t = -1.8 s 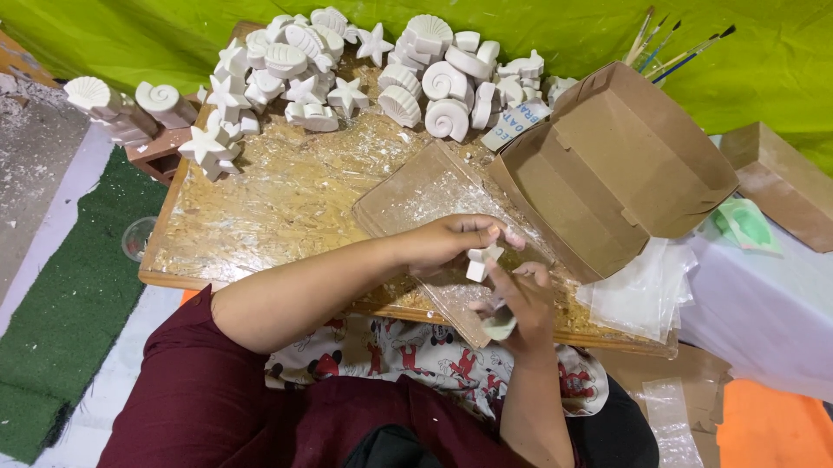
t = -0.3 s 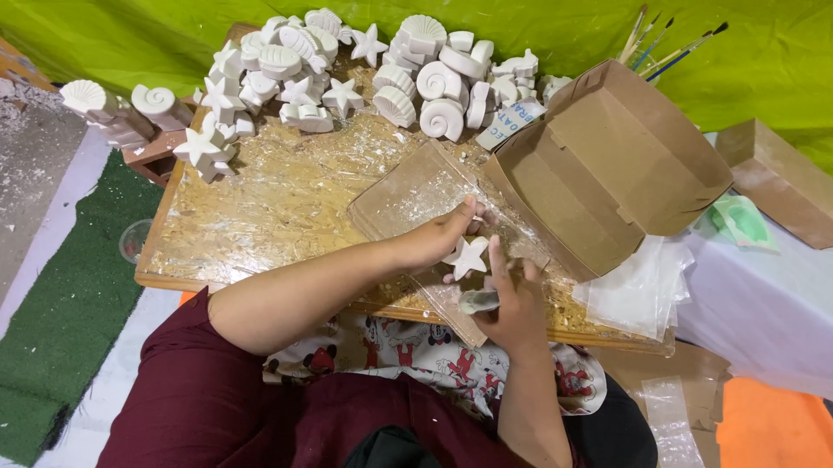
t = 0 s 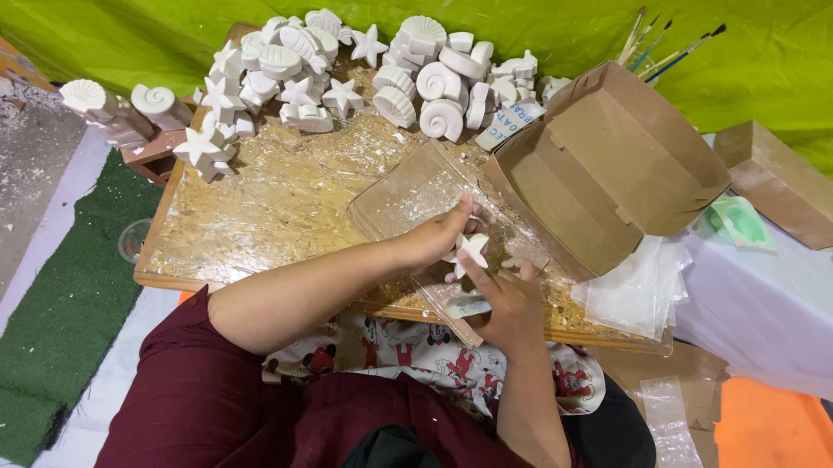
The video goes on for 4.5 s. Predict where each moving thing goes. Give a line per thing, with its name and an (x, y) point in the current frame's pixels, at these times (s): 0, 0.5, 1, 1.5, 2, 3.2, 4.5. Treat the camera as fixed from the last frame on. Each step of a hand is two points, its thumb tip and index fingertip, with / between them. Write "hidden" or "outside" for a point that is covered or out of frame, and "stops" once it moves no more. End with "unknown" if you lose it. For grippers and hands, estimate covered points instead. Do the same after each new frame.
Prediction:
white plaster starfish: (467, 254) (467, 242) (477, 262) (457, 214) (466, 212) (484, 206) (517, 259)
folded sandpaper strip: (469, 307) (467, 314) (477, 318) (526, 273) (505, 259) (525, 263) (525, 263)
small clear plastic bag: hidden hidden hidden hidden hidden (725, 282) (483, 241)
left hand: (464, 189)/(495, 223) (456, 183)/(488, 214) (490, 212)/(496, 231) (442, 159)/(473, 195) (460, 167)/(481, 186) (481, 207)/(489, 182) (496, 237)/(491, 174)
right hand: (450, 304)/(461, 249) (456, 300)/(451, 264) (455, 307)/(452, 278) (498, 262)/(546, 239) (512, 264)/(510, 264) (738, 330)/(733, 325) (516, 264)/(512, 274)

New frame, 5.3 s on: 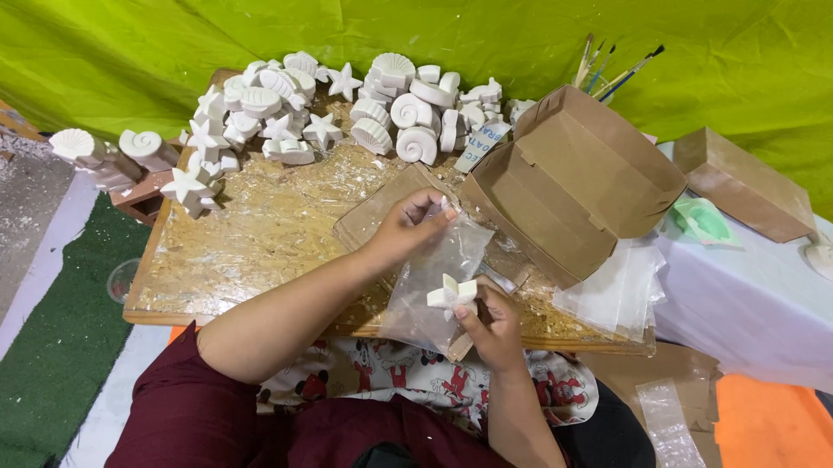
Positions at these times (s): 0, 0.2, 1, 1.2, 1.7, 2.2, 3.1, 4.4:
white plaster starfish: (453, 296) (470, 292) (498, 278) (493, 275) (487, 273) (475, 278) (446, 300) (479, 278)
small clear plastic bag: (433, 282) (451, 289) (420, 319) (419, 315) (420, 316) (412, 321) (399, 324) (447, 298)
left hand: (452, 211)/(448, 209) (466, 223)/(462, 225) (474, 292)/(472, 279) (477, 286)/(474, 275) (478, 284)/(475, 273) (476, 286)/(476, 278) (457, 269)/(462, 258) (473, 252)/(493, 252)
right hand: (455, 308)/(455, 306) (477, 301)/(469, 295) (493, 290)/(501, 271) (490, 294)/(496, 273) (487, 291)/(492, 261) (485, 290)/(488, 265) (465, 291)/(460, 281) (490, 263)/(484, 262)

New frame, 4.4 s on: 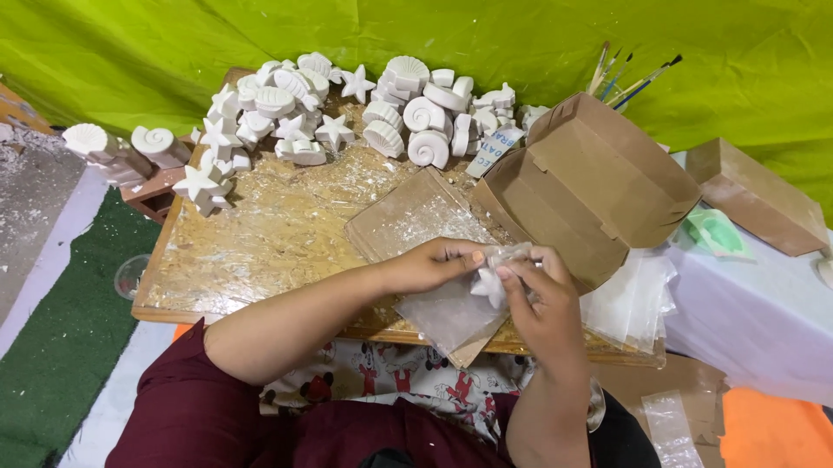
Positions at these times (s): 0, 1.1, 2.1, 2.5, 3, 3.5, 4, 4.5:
white plaster starfish: (491, 285) hidden hidden (452, 243) stops
small clear plastic bag: (458, 304) (492, 222) (471, 240) (449, 267) (448, 273) stops
left hand: (485, 259)/(505, 258) (470, 221)/(467, 243) (456, 230)/(466, 225) (415, 299)/(424, 297) (415, 299)/(420, 289) (419, 302)/(421, 292) (418, 314)/(418, 304) (410, 321)/(414, 318)
right hand: (503, 270)/(497, 269) (557, 197)/(568, 204) (470, 260)/(468, 257) (469, 319)/(465, 313) (494, 293)/(499, 280) (466, 335)/(467, 325) (479, 340)/(467, 329) (474, 340)/(467, 331)

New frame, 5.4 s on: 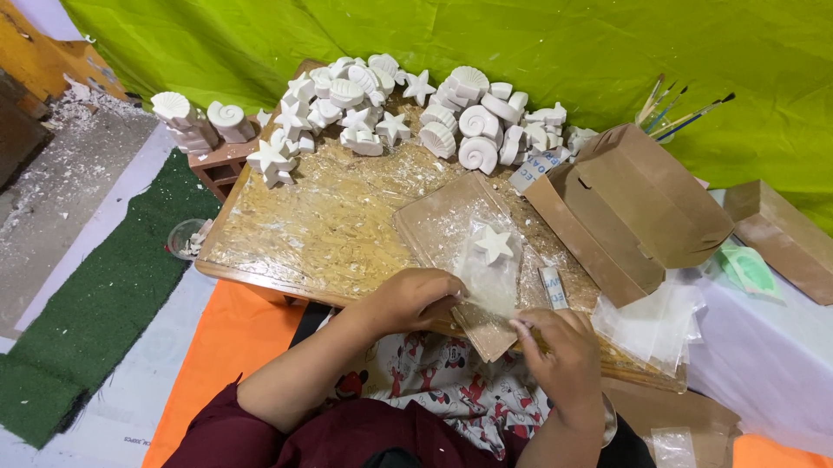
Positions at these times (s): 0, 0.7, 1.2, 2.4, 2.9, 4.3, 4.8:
white plaster starfish: (493, 244) (493, 245) (491, 257) (492, 257) (490, 257) (481, 281) (479, 283)
small clear plastic bag: (489, 273) (490, 276) (489, 282) (488, 278) (486, 274) (481, 287) (481, 293)
right hand: (514, 332)/(516, 318) (508, 343)/(522, 340) (511, 318)/(526, 306) (506, 295)/(501, 296) (480, 321)/(484, 303) (508, 311)/(503, 296) (508, 300)/(520, 293)

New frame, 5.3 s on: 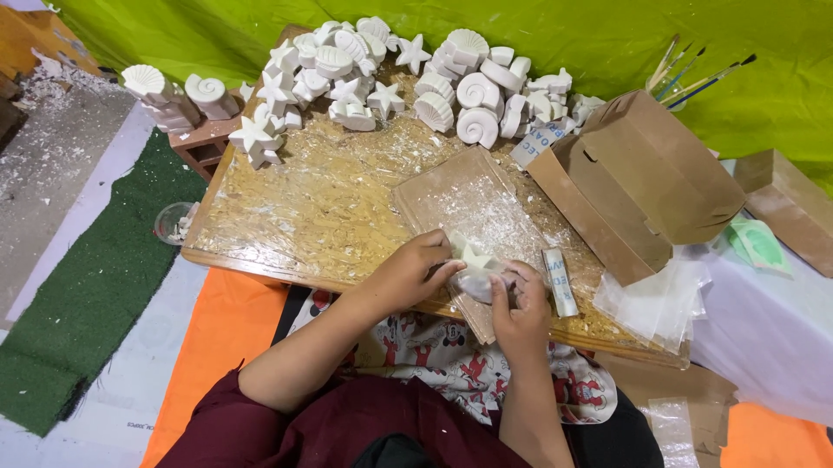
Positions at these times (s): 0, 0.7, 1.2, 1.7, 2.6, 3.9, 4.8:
white plaster starfish: (475, 263) (481, 261) (480, 261) (479, 261) (486, 267) (500, 261) (595, 176)
small clear plastic bag: (476, 273) (484, 273) (481, 271) (480, 270) (483, 270) (502, 266) (595, 179)
left hand: (461, 269)/(447, 271) (457, 270)/(453, 273) (466, 270)/(459, 267) (456, 272)/(457, 266) (457, 264)/(453, 247) (461, 262)/(457, 238) (467, 262)/(463, 256)
right hand: (487, 282)/(504, 268) (508, 282)/(517, 275) (502, 292)/(501, 294) (490, 294)/(501, 286) (446, 297)/(454, 261) (530, 259)/(508, 264) (598, 198)/(584, 170)

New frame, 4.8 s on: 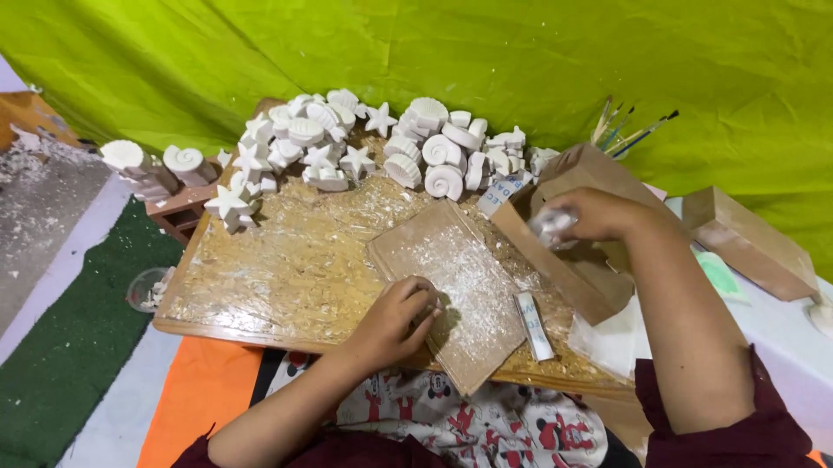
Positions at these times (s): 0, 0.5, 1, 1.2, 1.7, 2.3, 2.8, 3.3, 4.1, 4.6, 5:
white plaster starfish: (552, 225) (510, 233) (513, 224) stops
small clear plastic bag: (552, 227) (510, 236) (512, 227) stops
white ridged plaster shell: (402, 148) (402, 148) (402, 148) (402, 148) (402, 148) (402, 148) hidden hidden hidden (401, 139) (485, 139)
left hand: (438, 314)/(435, 309) (438, 315)/(436, 310) (441, 317)/(438, 311) (440, 318)/(439, 312) (442, 317)/(441, 308) (444, 315)/(443, 300) (437, 130)/(431, 121) (413, 149)/(404, 131) (410, 137)/(397, 128) (418, 141)/(396, 137) (478, 156)/(493, 108)
right hand: (556, 245)/(541, 219) (521, 243)/(503, 217) (516, 256)/(521, 238) (531, 256)/(531, 239) (526, 338)/(552, 316) (515, 323)/(528, 307) (519, 323)/(530, 308) (523, 321)/(531, 310) (526, 323)/(535, 310) (526, 321)/(534, 310) (512, 325)/(522, 315)

